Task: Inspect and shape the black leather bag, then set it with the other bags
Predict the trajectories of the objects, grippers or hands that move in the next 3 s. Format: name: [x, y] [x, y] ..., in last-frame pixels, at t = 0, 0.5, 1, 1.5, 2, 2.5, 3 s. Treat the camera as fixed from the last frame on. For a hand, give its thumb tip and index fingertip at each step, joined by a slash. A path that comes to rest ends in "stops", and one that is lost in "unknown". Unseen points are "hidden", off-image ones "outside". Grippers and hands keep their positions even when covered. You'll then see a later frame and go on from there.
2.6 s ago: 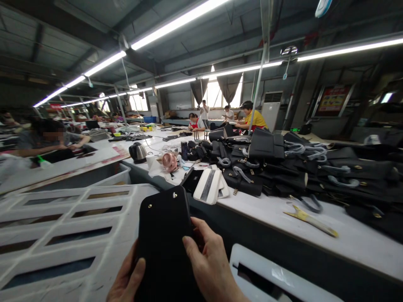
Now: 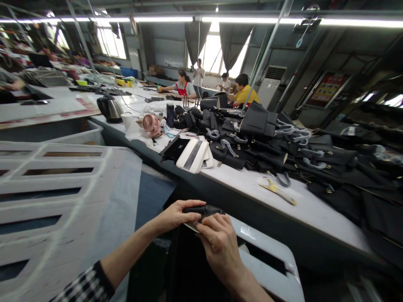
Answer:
black leather bag with metal studs: [196, 252] [200, 262] [195, 277] [186, 271] [195, 259] [201, 254] [202, 244]
left hand: [200, 216]/[206, 204] [198, 218]/[203, 209] [196, 218]/[200, 208] [174, 215]/[194, 206] [194, 239]/[188, 218] [192, 229]/[192, 222] [187, 225]/[183, 221]

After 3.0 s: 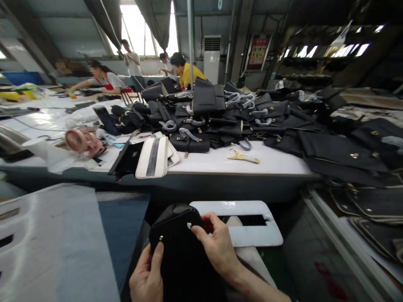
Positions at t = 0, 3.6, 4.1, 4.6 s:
black leather bag with metal studs: [183, 254] [155, 275] [155, 281] [162, 271]
right hand: [195, 227]/[198, 228] [171, 234]/[171, 240] [174, 254]/[179, 256] [178, 248]/[184, 249]

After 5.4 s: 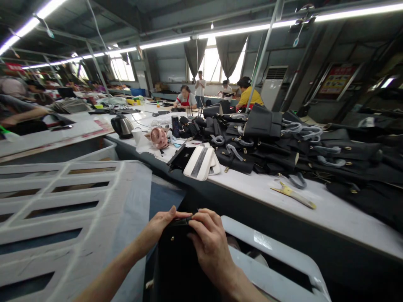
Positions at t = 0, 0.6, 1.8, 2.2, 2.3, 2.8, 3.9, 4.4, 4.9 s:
black leather bag with metal studs: [181, 258] [188, 276] [188, 275] [194, 288] [197, 290] [190, 268] [184, 265] [183, 261] [182, 259]
left hand: [179, 207]/[191, 218] [198, 232]/[207, 223] [197, 233]/[207, 219] [201, 233]/[209, 217] [199, 228]/[205, 216] [172, 231]/[191, 218] [182, 236]/[181, 218] [183, 232]/[181, 218] [156, 216]/[165, 217]
right hand: [192, 231]/[186, 225] [204, 247]/[200, 259] outside outside [216, 266]/[219, 260] [209, 261]/[215, 266] [203, 256]/[210, 265] [193, 256]/[206, 250] [201, 239]/[207, 251]

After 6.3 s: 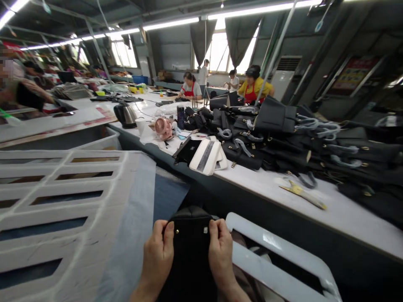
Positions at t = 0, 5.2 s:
left hand: [172, 225]/[171, 232] [215, 185]/[215, 178]
right hand: [214, 222]/[212, 235] [265, 166]/[259, 156]

